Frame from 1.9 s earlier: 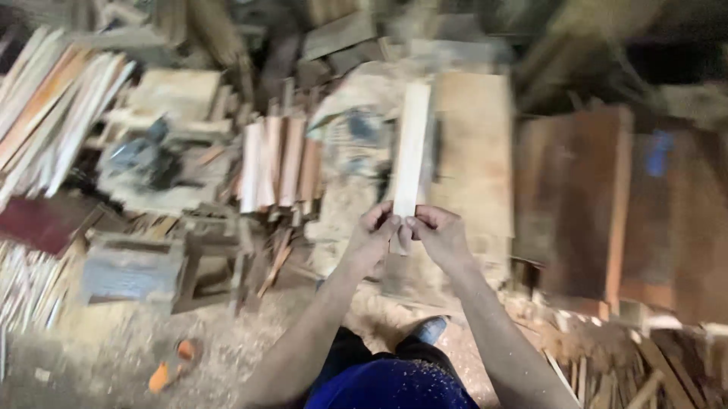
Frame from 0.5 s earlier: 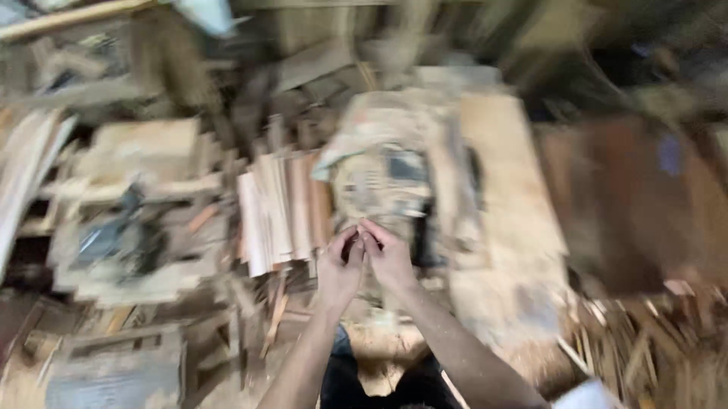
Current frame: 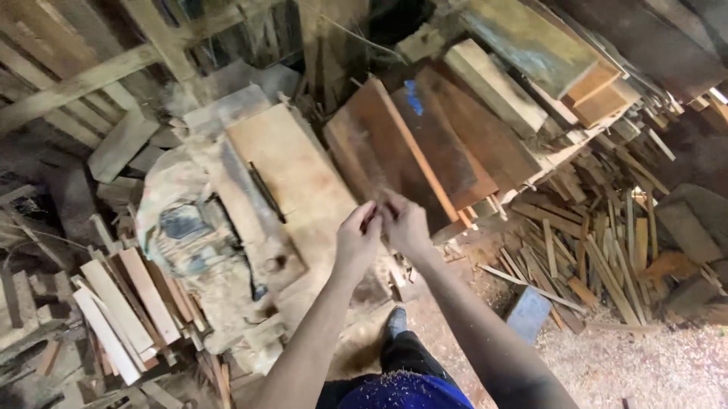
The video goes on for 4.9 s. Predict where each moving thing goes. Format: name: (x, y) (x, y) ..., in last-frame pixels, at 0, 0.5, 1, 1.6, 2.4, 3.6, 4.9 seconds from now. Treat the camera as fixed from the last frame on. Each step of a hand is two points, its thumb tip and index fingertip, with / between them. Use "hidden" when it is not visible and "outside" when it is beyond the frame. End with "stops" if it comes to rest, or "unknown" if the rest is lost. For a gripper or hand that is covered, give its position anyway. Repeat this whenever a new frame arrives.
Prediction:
thick weathered wooden block: (495, 87) (495, 87) (495, 87) (493, 81) (486, 99) (328, 266) (345, 245)
left hand: (378, 217)/(373, 202) (451, 202)/(422, 167) (457, 195)/(439, 165) (505, 140)/(496, 120) (498, 129)/(474, 135) (345, 315)/(328, 297) (354, 286)/(337, 271)
right hand: (379, 207)/(377, 195) (440, 173)/(457, 167) (451, 156)/(459, 161) (500, 125)/(526, 99) (519, 124)/(508, 137) (336, 267)/(356, 268) (359, 239)/(360, 256)

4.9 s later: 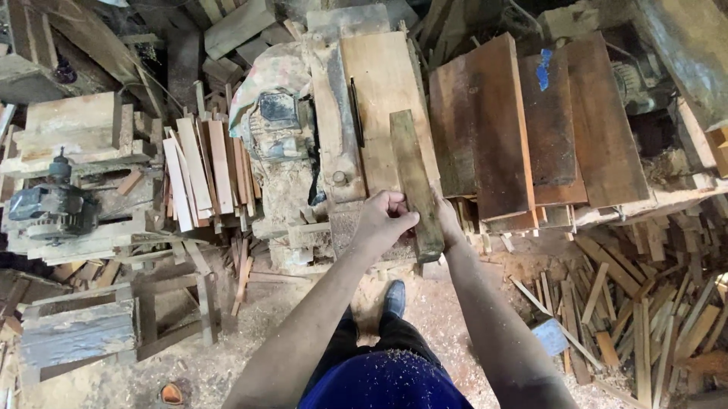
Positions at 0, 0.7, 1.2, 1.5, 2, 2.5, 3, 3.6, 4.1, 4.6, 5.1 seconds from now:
thick weathered wooden block: (415, 182) (410, 181) (408, 181) (407, 183) (401, 190) (390, 191) (387, 182) (382, 160) (381, 144) (377, 132) (376, 120)
left hand: (416, 216)/(403, 197) (411, 215)/(393, 200) (412, 212)/(392, 201) (414, 213)/(394, 201) (408, 226)/(388, 209) (388, 237)/(382, 225) (389, 254)/(368, 209) (374, 229)/(372, 195) (373, 211)/(368, 177) (372, 199)/(366, 168) (369, 186)/(364, 159)
right hand: (429, 184)/(420, 202) (417, 178)/(411, 202) (417, 177)/(410, 204) (417, 178)/(410, 204) (412, 187)/(416, 199) (399, 193)/(409, 200) (398, 184)/(407, 188) (393, 164)/(402, 170) (393, 151)/(404, 154) (390, 131)/(400, 137) (372, 149)/(382, 144)

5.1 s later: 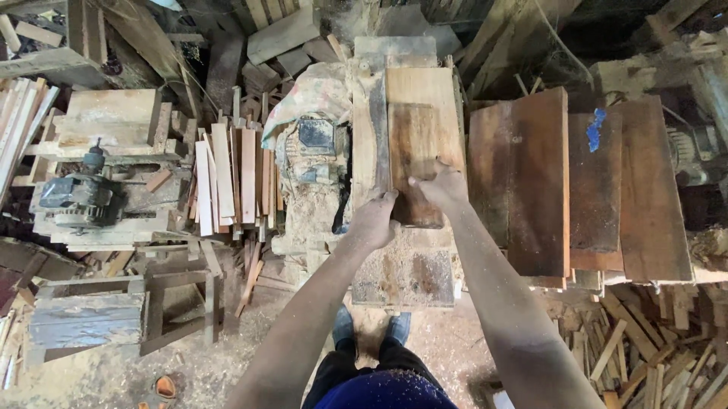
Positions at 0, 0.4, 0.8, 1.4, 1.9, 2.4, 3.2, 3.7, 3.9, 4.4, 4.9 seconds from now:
thick weathered wooden block: (415, 164) (415, 155) (414, 146) (413, 131) (411, 121) (410, 108) (414, 109) (417, 234) (420, 254) (450, 220) (421, 243)
left hand: (397, 226)/(396, 197) (392, 214)/(396, 187) (391, 204)/(393, 185) (391, 190)/(394, 159) (392, 178)/(393, 146) (387, 161)/(393, 138) (397, 160)/(395, 144) (412, 280)/(396, 286) (418, 293)/(408, 305) (406, 239)/(377, 263) (418, 293)/(404, 289)
right hand: (406, 190)/(416, 184) (404, 175)/(424, 174) (408, 163)/(428, 167) (410, 151)/(429, 152) (410, 139)/(429, 143) (408, 130)/(427, 134) (397, 133)/(418, 133) (410, 258)/(429, 245) (421, 278)/(432, 278) (448, 241)/(455, 216) (423, 238)/(434, 240)

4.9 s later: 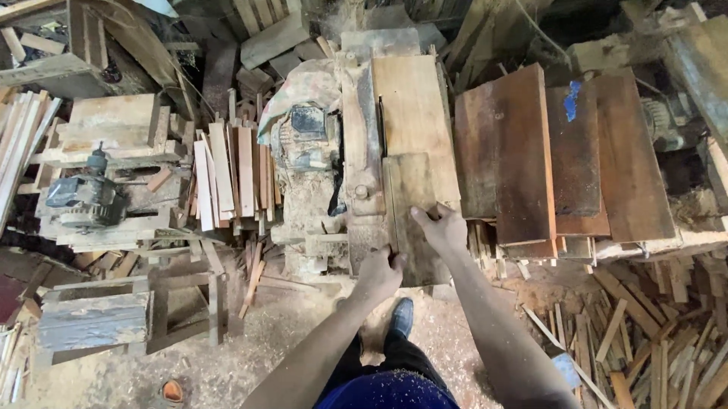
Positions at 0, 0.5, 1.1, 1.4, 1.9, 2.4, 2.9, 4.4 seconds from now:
thick weathered wooden block: (413, 216) (413, 208) (407, 178) (404, 155) (400, 125) (399, 102) (398, 86) (451, 177)
left hand: (412, 261)/(399, 260) (403, 285)/(397, 230) (397, 247)/(393, 204) (392, 222)/(386, 183) (381, 190)/(384, 159) (382, 158)/(383, 135) (395, 152)/(389, 133) (445, 219)/(442, 225)
right hand: (414, 212)/(426, 215) (415, 205)/(424, 211) (401, 171)/(423, 172) (404, 151)/(421, 159) (392, 159)/(409, 159) (390, 128)/(415, 130) (390, 127)/(408, 126) (453, 195)/(456, 207)

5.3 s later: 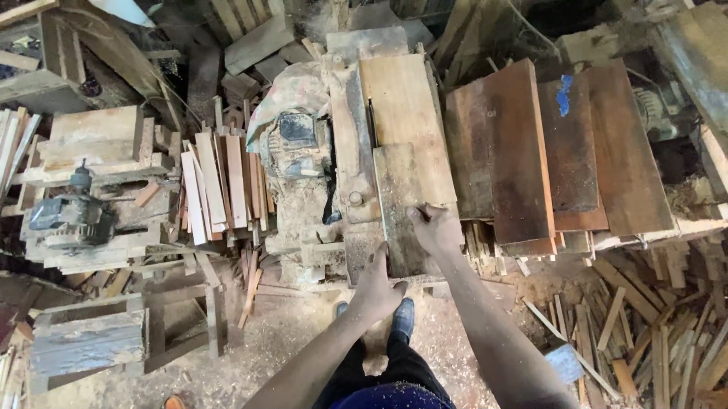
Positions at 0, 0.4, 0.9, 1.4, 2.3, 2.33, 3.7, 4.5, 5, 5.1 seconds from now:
thick weathered wooden block: (402, 207) (398, 196) (396, 177) (392, 162) (388, 130) (388, 131) (385, 98) (380, 70) (400, 198) (401, 214)
left hand: (407, 288)/(386, 245) (398, 269)/(391, 236) (393, 245)/(388, 215) (386, 233)/(382, 208) (378, 202)/(375, 175) (377, 199)/(375, 173) (371, 158)/(369, 131) (366, 115)/(368, 110) (399, 243)/(396, 245) (399, 263)/(391, 265)
right hand: (405, 214)/(412, 215) (406, 200)/(415, 206) (400, 181)/(411, 190) (398, 163)/(406, 172) (386, 151)/(407, 149) (384, 151)/(408, 152) (383, 132)/(403, 120) (371, 103)/(389, 89) (411, 238)/(411, 225) (410, 259)/(428, 225)

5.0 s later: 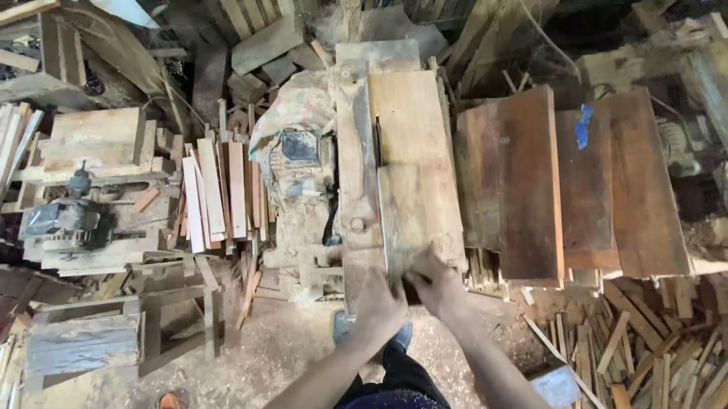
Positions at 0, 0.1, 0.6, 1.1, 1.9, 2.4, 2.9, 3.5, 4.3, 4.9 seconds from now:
thick weathered wooden block: (404, 229) (404, 247) (418, 273) (413, 249) (403, 234) (400, 197) (396, 154) (392, 114) (441, 252) (520, 214)
thin sawn wood offcut: hidden hidden hidden hidden hidden hidden hidden hidden (409, 259) (478, 191)
left hand: (401, 281)/(398, 283) (400, 302)/(391, 302) (411, 296)/(398, 321) (400, 294)/(398, 293) (393, 313)/(390, 272) (389, 270)/(387, 231) (379, 218)/(380, 190) (375, 173)/(377, 149) (416, 314)/(414, 304) (487, 228)/(479, 221)
right hand: (413, 271)/(414, 257) (411, 293)/(432, 258) (428, 286)/(425, 238) (415, 237)/(423, 235) (400, 226)/(409, 234) (400, 228)/(409, 231) (397, 182)/(405, 182) (394, 133)/(405, 134) (445, 270)/(455, 263) (536, 222)/(516, 228)

